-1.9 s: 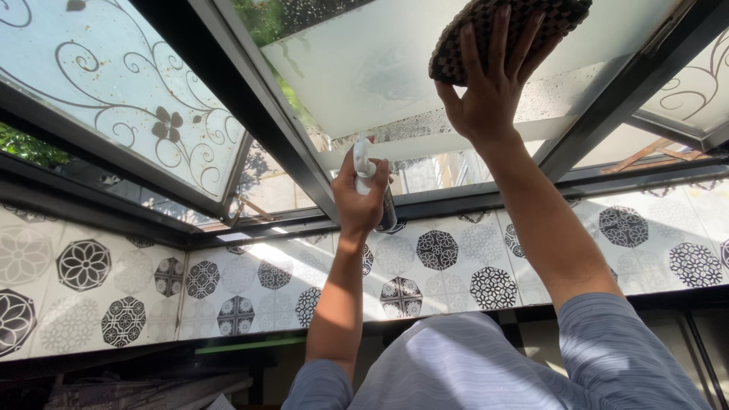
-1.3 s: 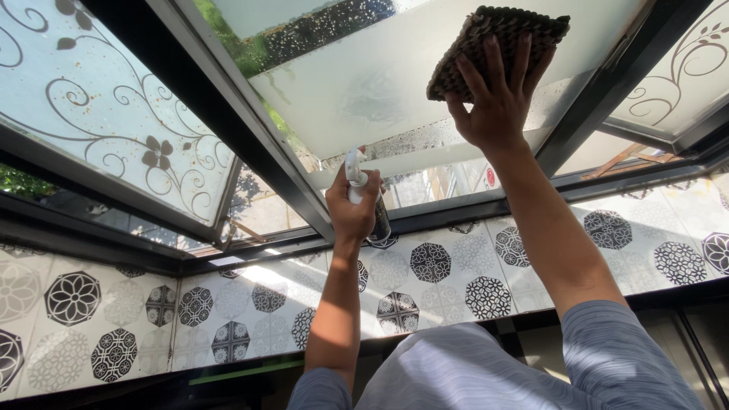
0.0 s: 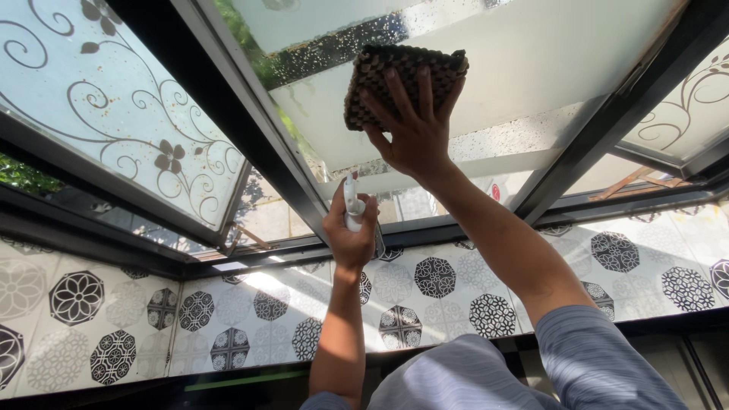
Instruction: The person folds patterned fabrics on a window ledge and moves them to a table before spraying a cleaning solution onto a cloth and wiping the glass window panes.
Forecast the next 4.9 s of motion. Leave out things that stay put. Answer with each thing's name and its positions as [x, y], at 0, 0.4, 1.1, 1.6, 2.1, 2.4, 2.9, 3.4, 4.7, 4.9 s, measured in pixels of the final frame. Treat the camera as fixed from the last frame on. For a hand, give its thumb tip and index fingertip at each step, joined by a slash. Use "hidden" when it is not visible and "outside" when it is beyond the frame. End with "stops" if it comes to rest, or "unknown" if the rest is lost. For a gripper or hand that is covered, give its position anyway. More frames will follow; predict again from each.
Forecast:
dark checkered woven cloth: [403, 84] [432, 112] [391, 120] [435, 49] [384, 133] [467, 67] [340, 136] [416, 80] [383, 111] [433, 119]
spray bottle with white nozzle: [360, 218] [353, 217] [346, 188] [346, 197] [327, 210] [333, 208] [326, 208] [350, 201] [383, 196] [400, 193]
left hand: [374, 199]/[356, 174] [366, 199]/[350, 176] [364, 173]/[348, 142] [362, 178]/[346, 149] [340, 193]/[321, 166] [346, 191]/[328, 165] [338, 192]/[320, 165] [364, 185]/[349, 161] [400, 183]/[384, 153] [416, 179]/[400, 150]
right hand: [364, 124]/[361, 95] [393, 144]/[398, 117] [362, 149]/[356, 127] [385, 94]/[392, 55] [354, 165]/[351, 140] [403, 113]/[430, 68] [317, 185]/[309, 148] [368, 126]/[383, 86] [360, 151]/[355, 120] [404, 153]/[404, 125]

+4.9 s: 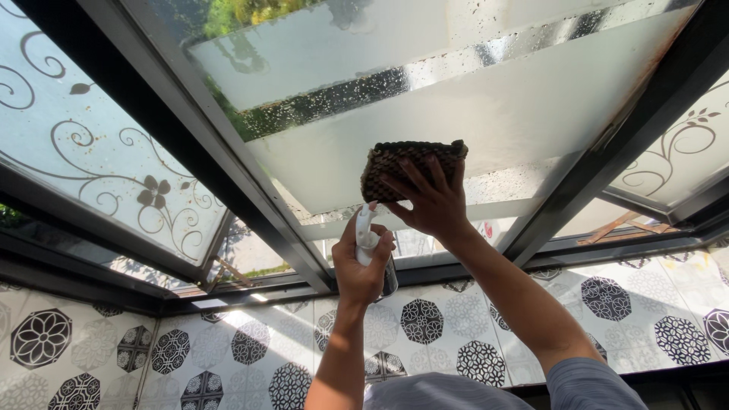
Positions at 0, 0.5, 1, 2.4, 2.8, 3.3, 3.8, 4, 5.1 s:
dark checkered woven cloth: [412, 170] [491, 84] [533, 136] [496, 82] [558, 111] [513, 98] [459, 150] [460, 150] [467, 159]
spray bottle with white nozzle: [372, 248] [444, 228] [480, 226] [427, 235] [422, 237] [368, 271] [378, 301] [375, 303] [359, 306]
left hand: [389, 234]/[375, 204] [465, 215]/[452, 181] [499, 212]/[483, 180] [447, 216]/[431, 189] [449, 222]/[433, 190] [391, 258]/[381, 228] [399, 288]/[390, 259] [397, 290]/[387, 259] [378, 291]/[369, 264]
right hand: [383, 201]/[383, 175] [430, 139]/[451, 95] [477, 173]/[500, 139] [438, 137]/[448, 99] [497, 151]/[524, 117] [456, 139]/[475, 103] [416, 207]/[430, 163] [416, 205]/[430, 164] [446, 178]/[456, 182]

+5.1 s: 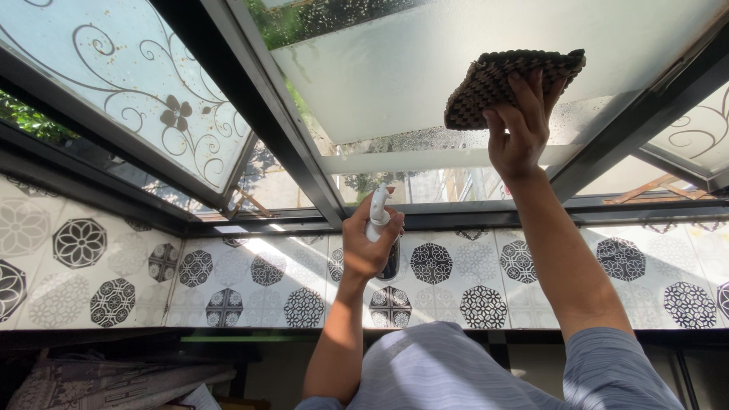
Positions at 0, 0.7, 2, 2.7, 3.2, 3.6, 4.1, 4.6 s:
dark checkered woven cloth: [511, 87] [506, 91] [376, 95] [445, 64] [386, 85] [437, 75] [372, 93] [401, 85]
spray bottle with white nozzle: [382, 229] [403, 217] [349, 216] [367, 221] [358, 210] [360, 195] [328, 192] [302, 212]
left hand: [401, 215]/[394, 191] [425, 206]/[417, 180] [366, 202]/[363, 192] [387, 208]/[381, 194] [373, 196]/[369, 186] [380, 180]/[374, 171] [342, 176]/[343, 178] [317, 202]/[316, 187]
right hand: [484, 107]/[494, 113] [474, 137]/[487, 106] [338, 143]/[338, 96] [399, 122]/[409, 64] [352, 141]/[347, 92] [390, 129]/[402, 71] [334, 137]/[338, 92] [379, 119]/[361, 90]

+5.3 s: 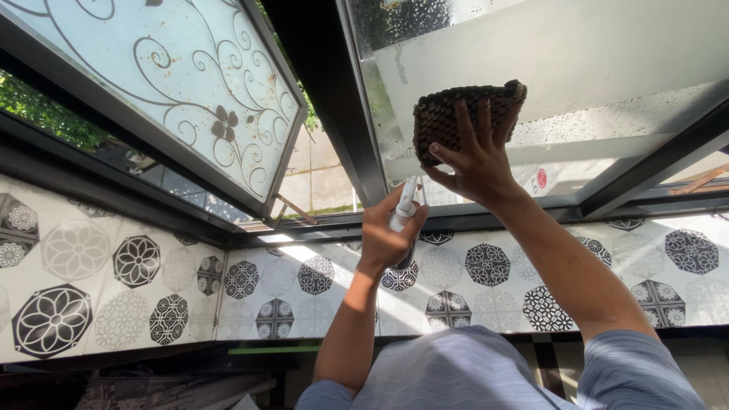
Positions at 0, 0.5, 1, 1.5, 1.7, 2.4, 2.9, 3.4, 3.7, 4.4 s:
dark checkered woven cloth: [466, 121] [464, 116] [617, 21] [489, 61] [425, 94] [542, 35] [441, 107] [616, 20] [547, 38] [561, 86]
spray bottle with white nozzle: [402, 220] [417, 219] [437, 217] [435, 210] [425, 212] [428, 195] [399, 181] [410, 171] [411, 178] [472, 188]
left hand: [425, 210]/[417, 186] [439, 201]/[427, 179] [458, 200]/[445, 190] [453, 188]/[439, 183] [441, 197]/[428, 188] [446, 180]/[434, 167] [416, 161]/[407, 155] [426, 150]/[417, 136] [428, 158]/[414, 134] [494, 176]/[480, 146]
right hand: [424, 171]/[426, 144] [432, 156]/[434, 119] [530, 95]/[608, 20] [432, 112]/[474, 57] [392, 133]/[398, 94] [470, 96]/[534, 30] [409, 145]/[417, 101] [532, 89]/[618, 20] [474, 100]/[533, 36] [503, 129]/[543, 76]

